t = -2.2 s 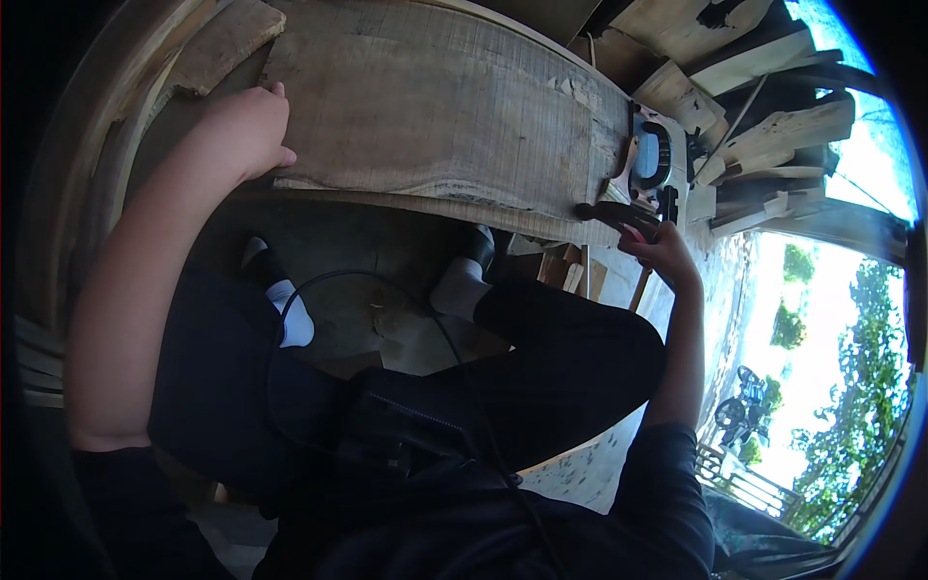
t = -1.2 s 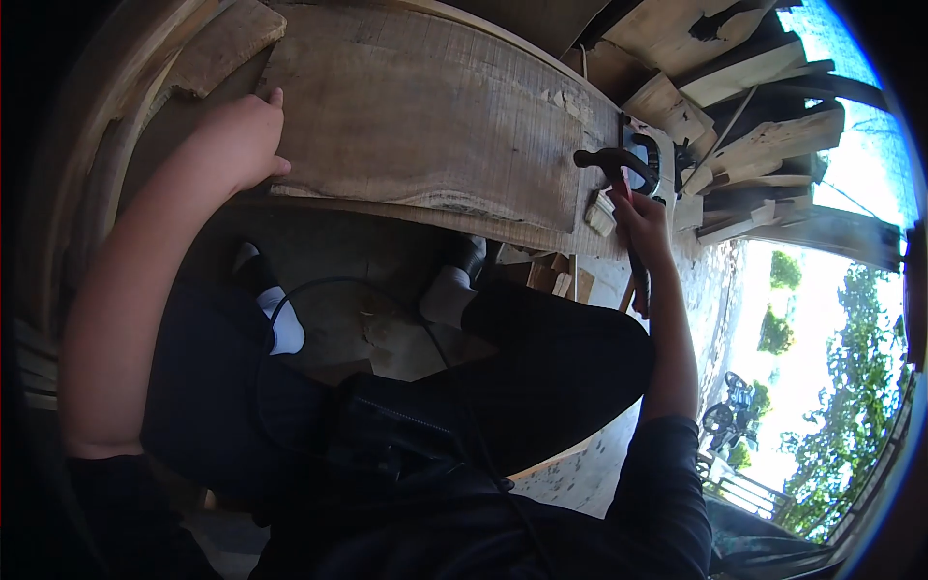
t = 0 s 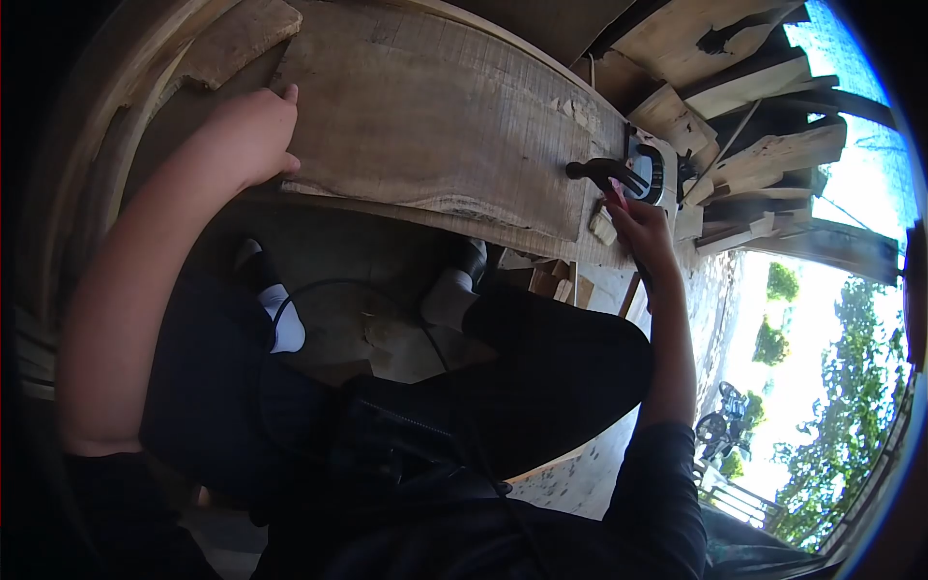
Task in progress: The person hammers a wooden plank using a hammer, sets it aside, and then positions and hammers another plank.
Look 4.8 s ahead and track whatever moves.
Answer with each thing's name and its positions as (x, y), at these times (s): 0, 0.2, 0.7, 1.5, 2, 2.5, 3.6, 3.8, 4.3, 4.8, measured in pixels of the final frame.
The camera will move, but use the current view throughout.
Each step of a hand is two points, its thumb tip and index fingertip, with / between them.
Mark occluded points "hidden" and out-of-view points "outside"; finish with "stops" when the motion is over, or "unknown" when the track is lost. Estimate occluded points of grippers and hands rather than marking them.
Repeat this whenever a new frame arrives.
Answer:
claw hammer with red and black handle: (622, 204) (620, 220) (612, 228) (606, 172) (595, 151) (596, 193) (586, 146) (578, 135) (567, 167) (558, 172)
wide wooden plank with rough edge: (445, 130) (444, 132) (444, 135) (442, 132) (441, 130) (441, 129) (437, 126) (438, 126) (423, 129) (421, 132)
right hand: (610, 208)/(608, 216) (609, 224)/(612, 232) (594, 240)/(605, 242) (597, 166)/(588, 175) (589, 143)/(580, 152) (587, 188)/(586, 201) (573, 146)/(566, 156) (565, 135)/(559, 144) (554, 172)/(561, 184) (534, 186)/(545, 187)

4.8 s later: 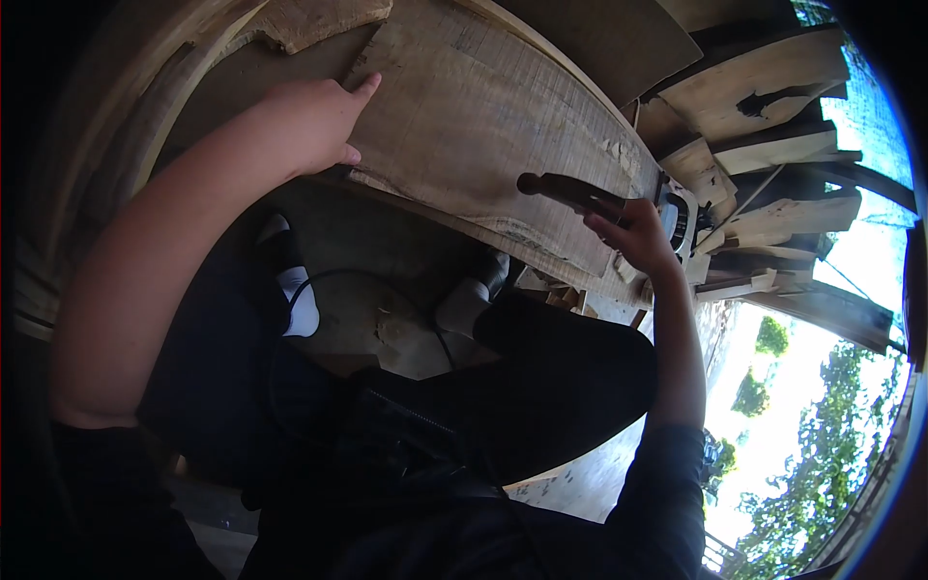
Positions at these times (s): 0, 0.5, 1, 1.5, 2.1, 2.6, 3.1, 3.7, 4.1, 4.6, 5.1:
claw hammer with red and black handle: (606, 213) (606, 166) (592, 147) (585, 191) (568, 151) (565, 117) (548, 170) (541, 119) (532, 91) (499, 100) (458, 134)
wide wooden plank with rough edge: (499, 152) (493, 152) (486, 151) (474, 151) (469, 152) (470, 151) (458, 142) (460, 143) (455, 140) (446, 138) (436, 132)
left hand: (346, 158)/(371, 78) (344, 161)/(367, 81) (344, 161)/(369, 82) (343, 171)/(365, 86) (320, 174)/(366, 83) (312, 166)/(344, 79) (301, 148)/(336, 78) (305, 153)/(340, 73) (292, 176)/(327, 93) (284, 164)/(321, 100) (246, 138)/(260, 130)
right hand: (583, 222)/(591, 224) (595, 167)/(589, 171) (581, 147)/(572, 153) (564, 199)/(583, 207) (555, 148)/(546, 157) (553, 117)/(548, 126) (527, 178)/(543, 180) (523, 123)/(527, 129) (515, 94)/(524, 102) (482, 110)/(491, 109) (434, 147)/(446, 145)

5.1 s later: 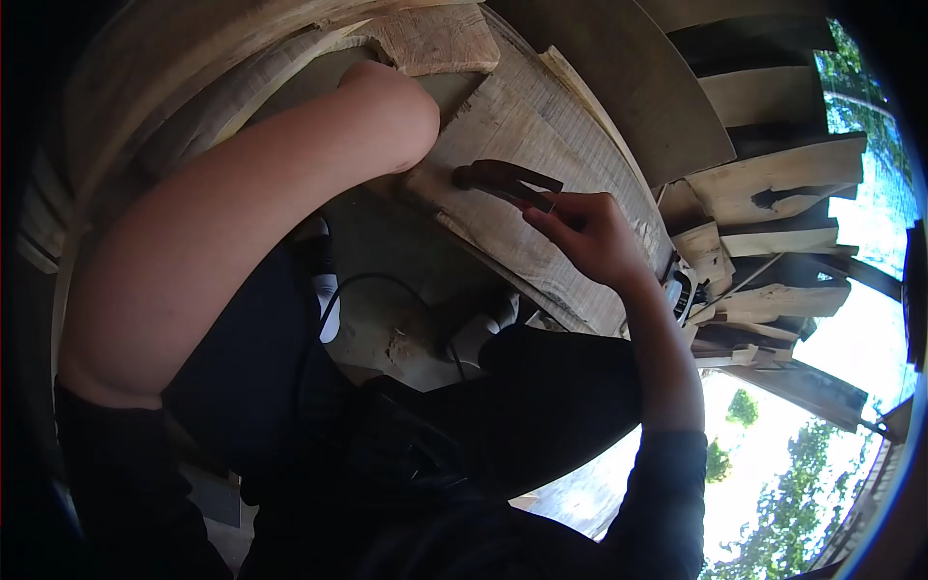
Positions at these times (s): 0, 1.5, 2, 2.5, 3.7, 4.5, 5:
claw hammer with red and black handle: (548, 207) (588, 156) (582, 219) (599, 201) (619, 309) (626, 310) (623, 290)
wide wooden plank with rough edge: (534, 203) (565, 214) (552, 213) (554, 216) (562, 230) (563, 226) (557, 224)
left hand: (354, 149)/(365, 143) (406, 184)/(364, 153) (409, 189)/(364, 154) (410, 196)/(361, 156) (412, 195)/(418, 149) (411, 191)/(414, 149) (401, 187)/(395, 165)
right hand: (529, 215)/(532, 212) (578, 146)/(571, 159) (553, 203)/(553, 205) (589, 186)/(582, 197) (603, 300)/(600, 295) (619, 303)/(612, 301) (615, 285)/(610, 286)

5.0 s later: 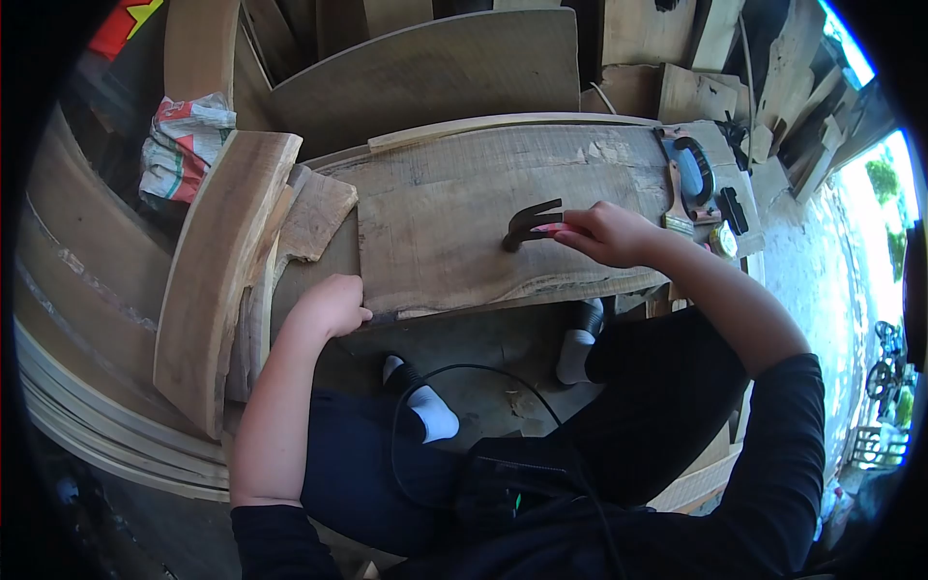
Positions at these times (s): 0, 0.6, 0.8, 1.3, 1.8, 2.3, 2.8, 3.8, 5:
claw hammer with red and black handle: (580, 231) (537, 237) (506, 248) (442, 263) (410, 247) (419, 196) (450, 256) (475, 190) (545, 260)
wide wooden plank with rough edge: (496, 235) (488, 232) (483, 234) (470, 231) (458, 234) (458, 238) (452, 244) (447, 248) (459, 245)
left hand: (365, 317)/(353, 308) (366, 313)/(352, 321) (366, 332)/(353, 318) (362, 330)/(360, 322) stops
right hand: (559, 238)/(572, 237) (514, 245)/(529, 243) (484, 258)/(494, 253) (422, 283)/(429, 271) (392, 268)/(405, 258) (401, 202)/(416, 199) (442, 270)/(443, 260) (460, 197)/(476, 197) (529, 273)/(524, 263)

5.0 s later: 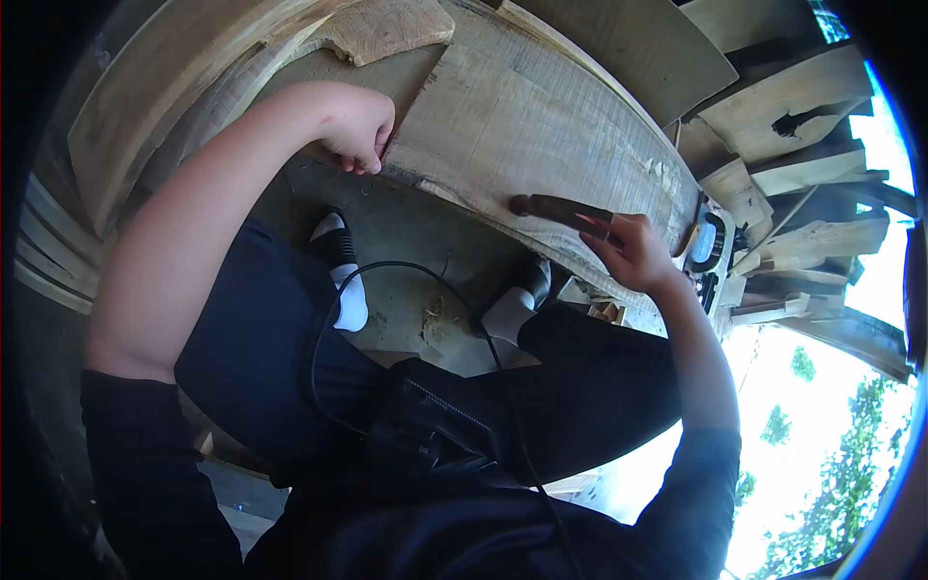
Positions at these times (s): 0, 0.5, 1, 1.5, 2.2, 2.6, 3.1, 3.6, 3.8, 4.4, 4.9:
claw hammer with red and black handle: (606, 233) (628, 212) (637, 175) (646, 244) (655, 265) (665, 207) (667, 237) (672, 285) (674, 284) (683, 230) (687, 255)
wide wooden plank with rough edge: (539, 159) (545, 164) (544, 173) (547, 179) (558, 182) stops
left hand: (370, 169)/(362, 165) (369, 168)/(362, 163) (371, 168)/(365, 161) (375, 170)/(368, 158) (444, 159)/(422, 142) (442, 164)/(422, 146) stops
right hand: (587, 234)/(581, 220) (614, 214)/(610, 220) (628, 166)/(620, 175) (632, 242)/(629, 243) (640, 265)/(639, 270) (658, 202)/(648, 201) (660, 234)/(653, 232) (657, 287)/(655, 279) (660, 286)/(657, 280) (678, 223)/(665, 225) (682, 253)/(672, 247)

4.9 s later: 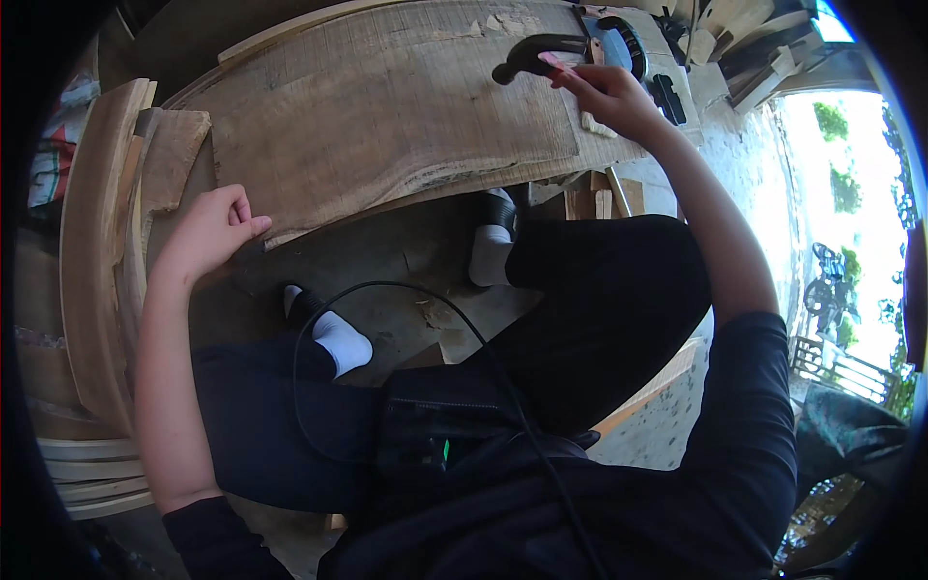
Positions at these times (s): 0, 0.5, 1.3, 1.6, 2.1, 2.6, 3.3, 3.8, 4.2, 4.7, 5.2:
claw hammer with red and black handle: (574, 78) (613, 127) (593, 68) (598, 68) (636, 127) (317, 148) (63, 215) (198, 170) (185, 189) (182, 190) (191, 188)
wide wooden plank with rough edge: (389, 123) (388, 122) (388, 124) (388, 123) (383, 130) (305, 145) (362, 128) (369, 64) (372, 67) (372, 69) (376, 77)
left hand: (263, 223)/(238, 225) (265, 222)/(237, 225) (265, 222)/(238, 226) (265, 223)/(238, 224) (263, 226)/(235, 226) (384, 173)/(323, 90) unknown
right hand: (558, 82)/(557, 84) (594, 139)/(600, 142) (575, 59)/(571, 79) (586, 56)/(579, 73) (619, 134)/(621, 146) (399, 219)/(317, 107) (455, 175)/(386, 80) (450, 123)/(408, 29) (458, 119)/(416, 28) (462, 108)/(428, 31) (442, 32)/outside

